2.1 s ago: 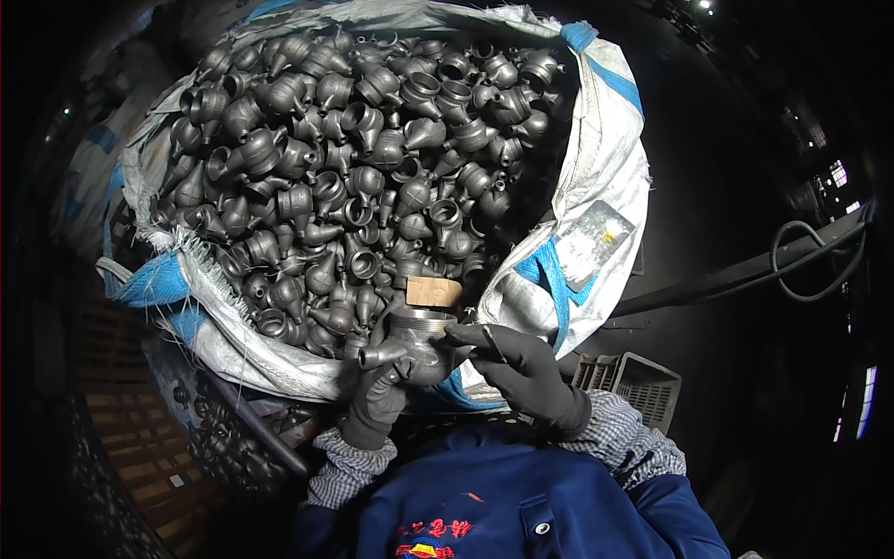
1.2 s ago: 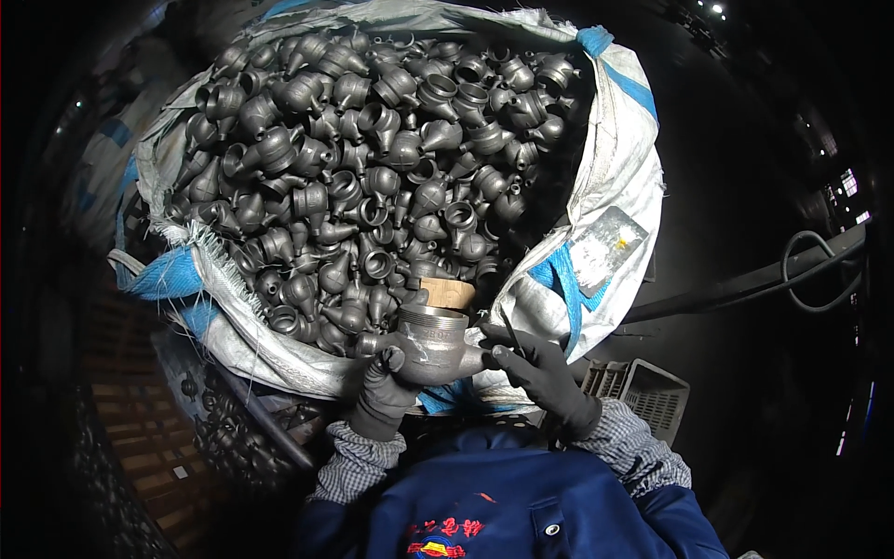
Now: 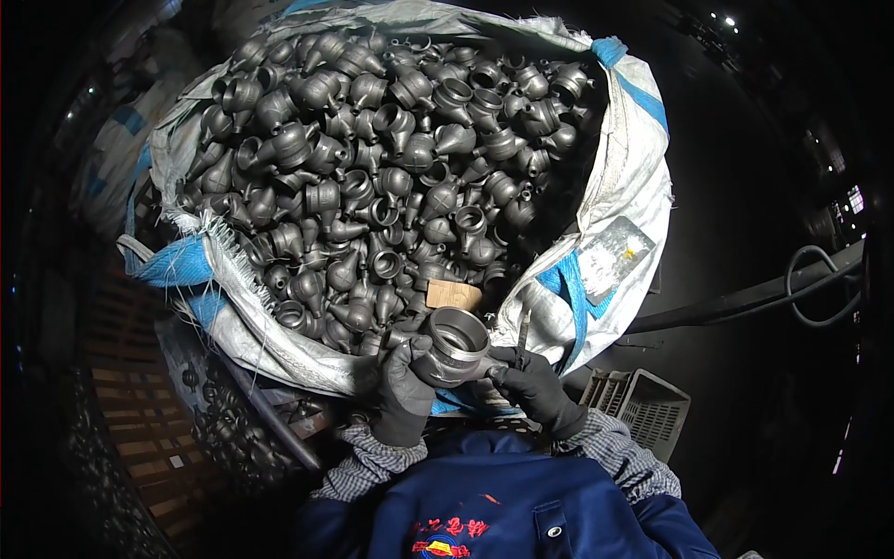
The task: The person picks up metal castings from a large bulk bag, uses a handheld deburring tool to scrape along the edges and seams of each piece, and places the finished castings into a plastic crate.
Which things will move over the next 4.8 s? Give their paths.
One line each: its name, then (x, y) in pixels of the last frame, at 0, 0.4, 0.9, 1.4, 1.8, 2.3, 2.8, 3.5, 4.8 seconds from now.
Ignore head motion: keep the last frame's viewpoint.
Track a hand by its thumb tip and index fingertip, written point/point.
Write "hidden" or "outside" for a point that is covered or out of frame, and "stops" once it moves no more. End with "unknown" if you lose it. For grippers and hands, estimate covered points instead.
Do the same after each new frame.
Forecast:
gray metal casting: (450, 349) (450, 346) (450, 348) (446, 342) (445, 340) (466, 335) (451, 333) (468, 357) (453, 358)
thin metal deburring tool: (522, 333) (495, 339) (470, 356) (504, 340) (503, 340) (519, 337) hidden hidden (511, 300)
left hand: (413, 343)/(422, 325) (422, 341)/(423, 321) (427, 342)/(430, 320) (398, 322)/(411, 308) (408, 321)/(409, 306) (404, 328)/(419, 301) (404, 330)/(398, 281) (417, 327)/(446, 317) (442, 360)/(438, 310)
right hand: (494, 370)/(479, 354) (477, 359)/(478, 321) (471, 369)/(464, 333) (491, 354)/(477, 364) (489, 358)/(476, 362) (511, 348)/(504, 351) (508, 341)/(489, 330) (511, 326)/(491, 336) (496, 322)/(483, 329)

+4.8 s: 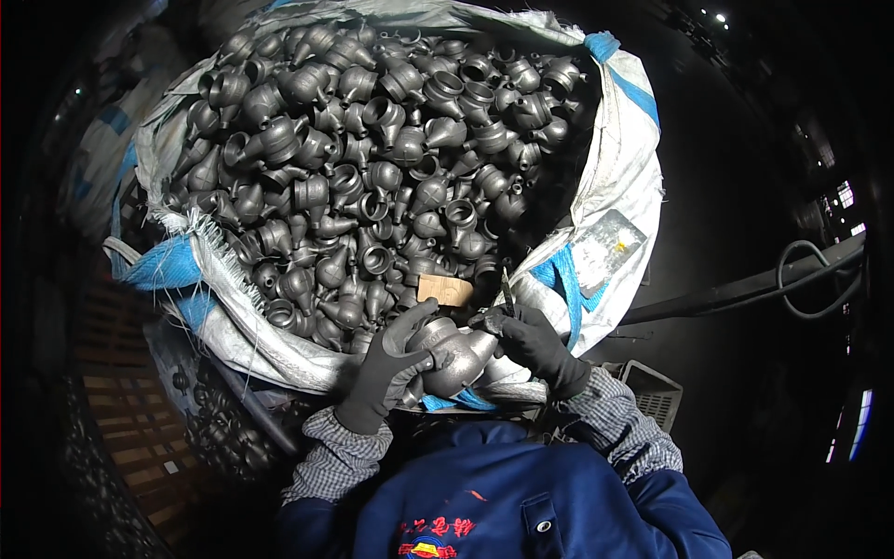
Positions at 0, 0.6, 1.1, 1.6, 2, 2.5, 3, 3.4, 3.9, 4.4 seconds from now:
gray metal casting: (450, 355) (453, 322) (446, 345) (426, 383) (246, 479) hidden hidden hidden hidden hidden
gray metal casting: hidden hidden hidden hidden hidden hidden hidden hidden (389, 292) (445, 325)
thin metal deburring tool: (507, 295) (517, 282) (518, 298) (484, 310) (493, 334) (496, 330) (482, 311) (493, 318) (475, 288) (490, 266)
left hand: (440, 358)/(433, 306) (401, 336)/(399, 305) (381, 341)/(390, 328) (364, 380)/(378, 358) (248, 503)/(249, 480) (223, 422)/(219, 403) (309, 291)/(300, 286) (308, 283)/(302, 278) (373, 289)/(373, 283) (424, 338)/(431, 326)
right hand: (493, 318)/(479, 325) (502, 301)/(500, 329) (504, 323)/(489, 331) (481, 335)/(480, 367) (505, 349)/(486, 355) (507, 347)/(488, 350) (491, 330)/(476, 333) (497, 333)/(483, 335) (467, 307)/(456, 301) (478, 286)/(463, 292)

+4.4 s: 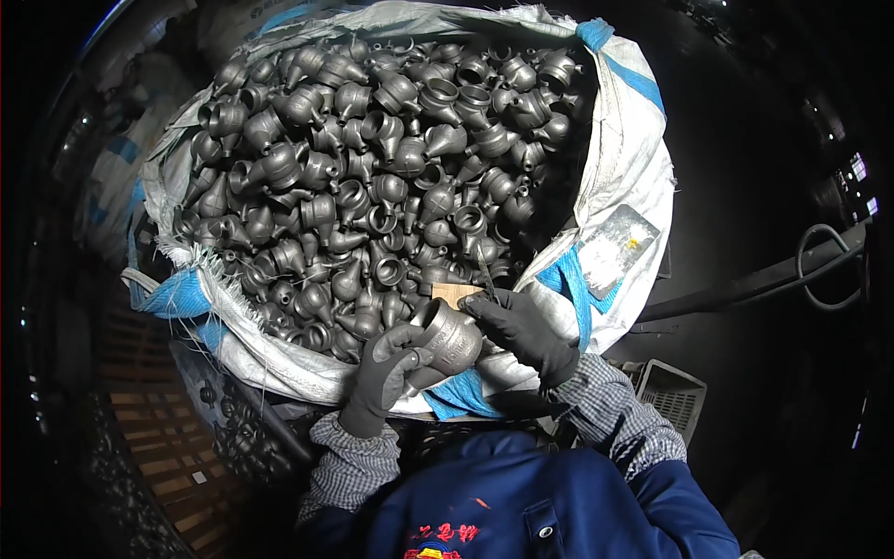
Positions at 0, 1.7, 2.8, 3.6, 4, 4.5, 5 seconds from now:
gray metal casting: (446, 340) (425, 342) (432, 339) (426, 340) (409, 356) (386, 354) hidden
thin metal deburring tool: (487, 278) (505, 332) (502, 308) (497, 311) (479, 326) (445, 343) (471, 336)
left hand: (425, 354)/(432, 341) (380, 342)/(402, 319) (389, 354)/(385, 327) (379, 341)/(377, 314) (370, 334)/(377, 323) (351, 336)/(379, 321) (203, 428)/(205, 414)
right hand: (476, 299)/(464, 305) (473, 368)/(469, 339) (488, 336)/(478, 339) (479, 335)/(470, 346) (457, 361)/(450, 348) (441, 370)/(433, 395) (482, 361)/(466, 359)

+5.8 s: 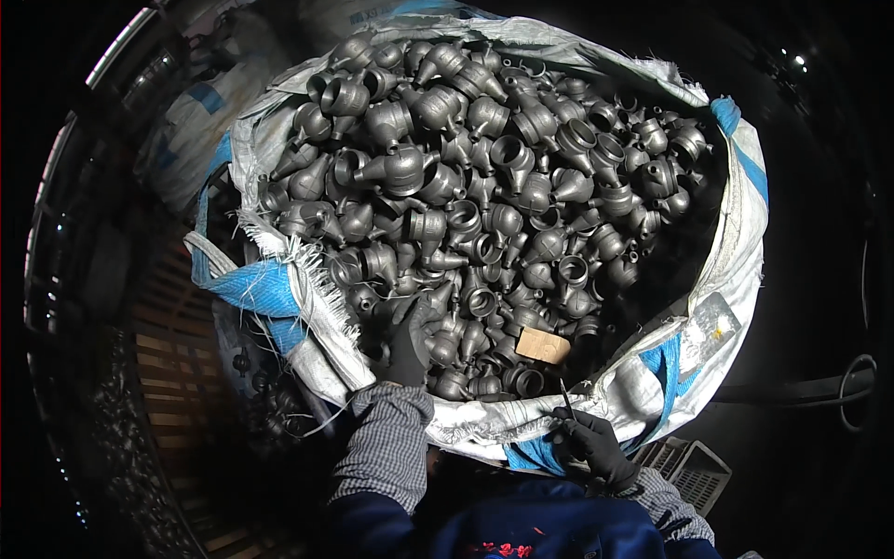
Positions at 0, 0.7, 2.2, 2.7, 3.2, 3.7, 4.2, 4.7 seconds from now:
gray metal casting: hidden hidden (547, 393) (550, 396) (560, 395) (571, 393) (569, 400) (545, 405)
thin metal deburring tool: (567, 402) (572, 394) (617, 411) (625, 413) (629, 402) (627, 396) (620, 394) (616, 400)
left hand: (417, 305)/(419, 297) (429, 292)/(431, 290) (506, 362)/(532, 360) (503, 370)/(524, 365) (516, 380)/(512, 350) (525, 403)/(529, 361) (528, 403)/(534, 365) (500, 379)/(508, 366)
right hand: (570, 420)/(554, 415) (574, 412)/(560, 410) (594, 437)/(590, 409) (602, 433)/(597, 406) (611, 423)/(599, 403) (613, 418)/(594, 419) (618, 414)/(587, 429) (597, 425)/(580, 415)

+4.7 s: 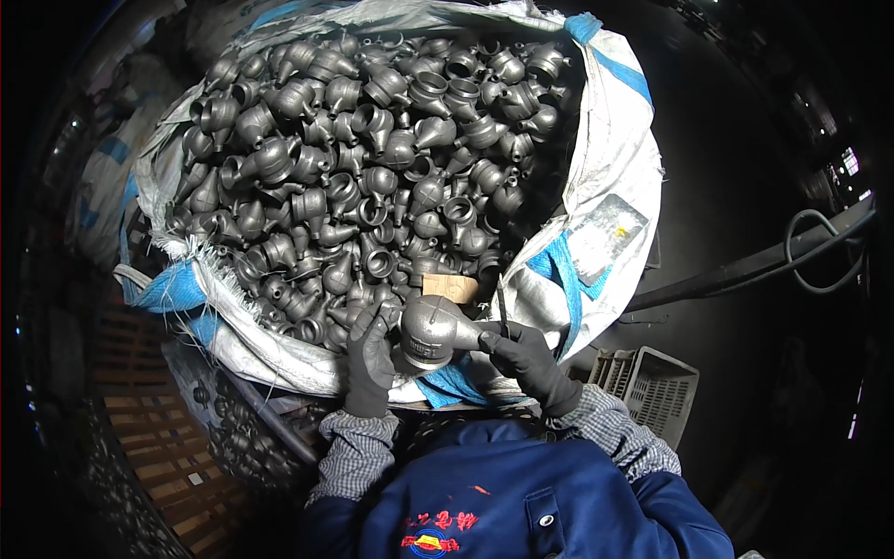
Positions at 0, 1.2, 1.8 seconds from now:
gray metal casting: (433, 330) (394, 340) (399, 342)
thin metal deburring tool: (503, 309) (431, 353) (438, 354)
left hand: (384, 315)/(391, 302) (359, 306)/(368, 293) (366, 303)/(375, 296)
right hand: (487, 336)/(474, 333) (482, 375)/(454, 344) (492, 371)/(454, 346)

